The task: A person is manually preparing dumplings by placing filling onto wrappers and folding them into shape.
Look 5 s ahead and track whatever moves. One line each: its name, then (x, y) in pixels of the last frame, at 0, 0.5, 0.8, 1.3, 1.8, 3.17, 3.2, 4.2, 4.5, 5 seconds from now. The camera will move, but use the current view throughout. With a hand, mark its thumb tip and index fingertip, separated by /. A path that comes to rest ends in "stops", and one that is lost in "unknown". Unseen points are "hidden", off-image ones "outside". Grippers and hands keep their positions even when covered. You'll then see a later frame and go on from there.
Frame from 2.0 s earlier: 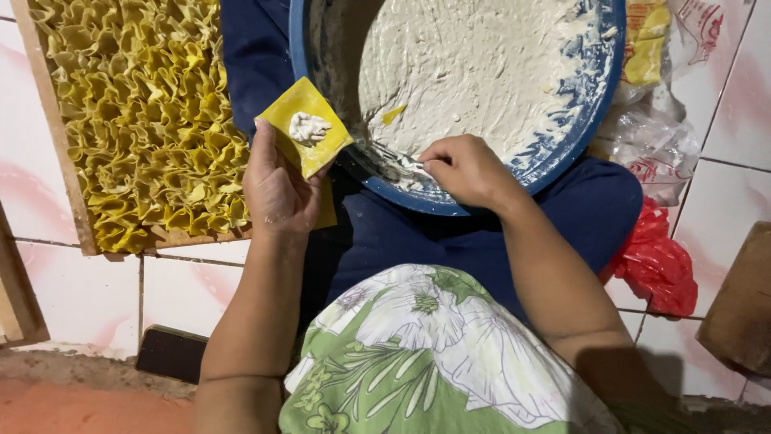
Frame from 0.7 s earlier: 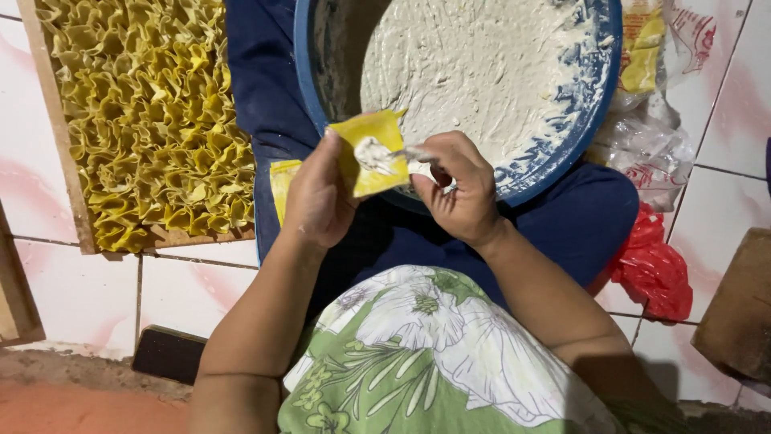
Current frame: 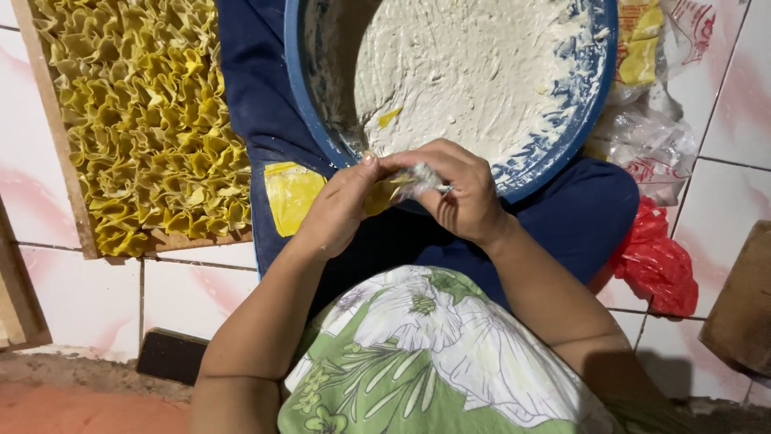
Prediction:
yellow dumpling wrapper with filling: (385, 190) (406, 165) (402, 178) (401, 181) (400, 178) (400, 167) (399, 167) (393, 165) (377, 158) (384, 168)
metal fork: (428, 182) (462, 161) (444, 186) (441, 187) (432, 189) (428, 162) (425, 159) (426, 148) (428, 143) (424, 154)
left hand: (380, 152)/(417, 153) (391, 171)/(410, 147) (401, 175)/(412, 151) (402, 178)/(405, 161) (399, 170)/(404, 153) (389, 168)/(391, 152) (390, 169)/(392, 154) (385, 169)/(385, 135) (377, 168)/(377, 128) (388, 172)/(388, 145)
right hand: (395, 173)/(391, 160) (419, 163)/(426, 152) (405, 177)/(411, 170) (401, 182)/(406, 171) (401, 171)/(402, 169) (396, 183)/(410, 163) (392, 184)/(409, 160) (414, 157)/(415, 156) (422, 149)/(423, 160) (398, 158)/(404, 157)

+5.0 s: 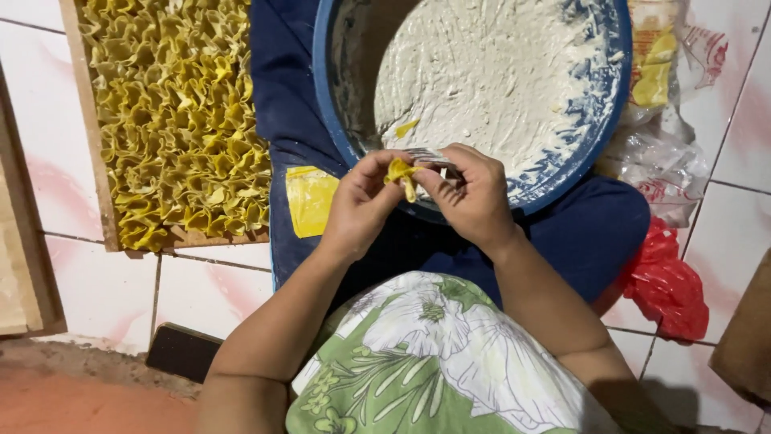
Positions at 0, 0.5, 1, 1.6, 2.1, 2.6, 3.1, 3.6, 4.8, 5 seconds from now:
yellow dumpling wrapper with filling: (401, 175) (381, 172) (243, 190) (178, 232) (160, 222) hidden hidden hidden hidden hidden
metal fork: (441, 163) (440, 145) (428, 156) (424, 159) (425, 159) (435, 153) (457, 159) (446, 174) (426, 179) (418, 169)
left hand: (405, 179)/(405, 153) (379, 177)/(379, 151) (245, 202)/(240, 188) (186, 236)/(183, 230) (179, 224)/(171, 225) (194, 211)/(190, 209) (342, 223)/(337, 219) (339, 218)/(337, 216) (337, 209)/(337, 208) (332, 200)/(331, 198)
right hand: (416, 166)/(421, 165) (433, 153)/(433, 148) (423, 160)/(423, 157) (421, 163)/(423, 163) (423, 165)/(425, 163) (435, 159)/(434, 152) (469, 168)/(460, 166) (460, 181)/(455, 189) (442, 182)/(438, 191) (434, 177)/(430, 179)

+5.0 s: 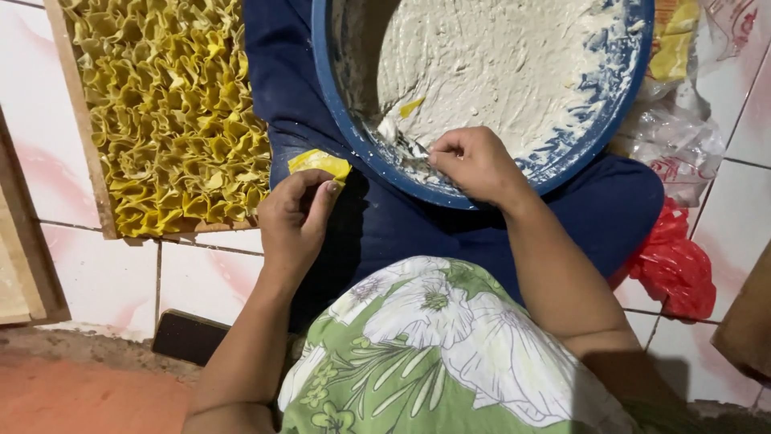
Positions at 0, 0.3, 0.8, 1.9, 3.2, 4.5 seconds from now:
yellow dumpling wrapper: (319, 166) (327, 172) (333, 176) (211, 175) (387, 104) (369, 98)
stack of yellow wrappers: (323, 175) (345, 201) (343, 208) (319, 189) stops
metal fork: (420, 149) (407, 149) (394, 160) (374, 188) (477, 115) (497, 122)
left hand: (331, 183)/(330, 181) (344, 185)/(346, 183) (330, 185)/(335, 188) (168, 170)/(183, 149) (356, 84)/(378, 65) (322, 82)/(357, 55)
right hand: (437, 157)/(432, 159) (402, 171)/(411, 164) (376, 186)/(385, 174) (373, 199)/(376, 187) (491, 126)/(484, 116) (503, 127)/(506, 136)

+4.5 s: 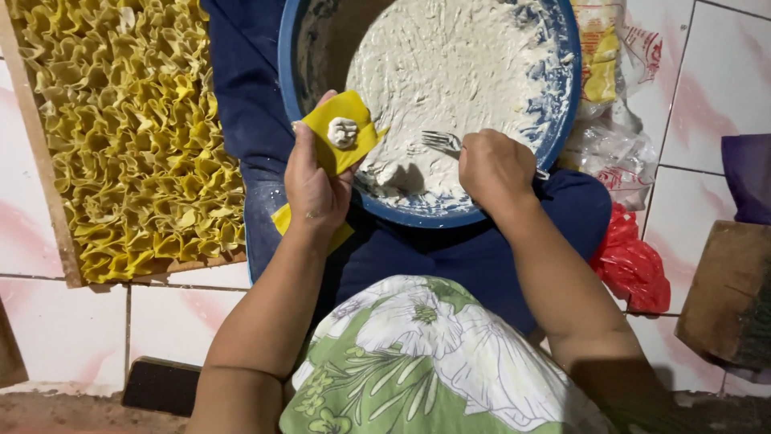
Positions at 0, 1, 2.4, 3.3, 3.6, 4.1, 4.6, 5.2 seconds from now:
yellow dumpling wrapper: (341, 133) (345, 134) (387, 171) (414, 165) (414, 173) (409, 181) (406, 180) (406, 163)
metal fork: (461, 147) (430, 143) (423, 178) (478, 167) (469, 184) (453, 196) (444, 196) (472, 153)
left hand: (296, 121)/(327, 95) (303, 123)/(332, 98) (363, 138)/(400, 141) (395, 165)/(416, 152) (410, 175)/(416, 162) (411, 182)/(411, 167) (408, 175)/(409, 160) (389, 163)/(397, 149)
right hand: (466, 151)/(470, 159) (439, 147)/(433, 145) (421, 180)/(418, 169) (433, 157)/(433, 155) (418, 169)/(423, 162) (411, 180)/(414, 170) (409, 173)/(410, 166) (439, 159)/(433, 151)

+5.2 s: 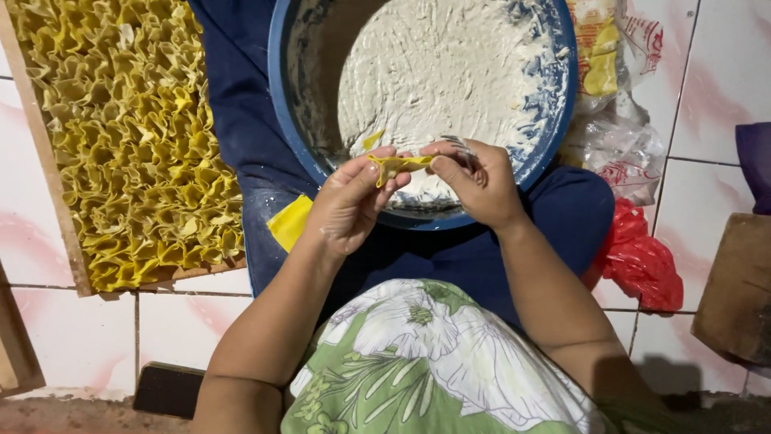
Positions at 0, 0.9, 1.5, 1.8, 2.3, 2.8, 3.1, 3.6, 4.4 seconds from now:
yellow dumpling wrapper: (398, 165) (406, 168) (403, 157) (398, 158) (374, 158) (202, 212) (183, 282) (175, 284) hidden
metal fork: (463, 153) (470, 140) (438, 154) (435, 162) (433, 157) (442, 146) (430, 152) stops
left hand: (380, 166)/(389, 151) (397, 169)/(399, 157) (392, 179)/(398, 149) (392, 183)/(397, 150) (375, 176)/(367, 126) (201, 216)/(185, 217) (189, 284)/(179, 286) (180, 285)/(173, 284) (170, 262)/(156, 251)
right hand: (429, 160)/(424, 152) (419, 159)/(417, 158) (407, 173)/(410, 150) (411, 167)/(406, 154) (418, 162)/(400, 134) (424, 165)/(408, 135) (416, 167)/(396, 142) (417, 169)/(397, 145) (419, 165)/(410, 146)

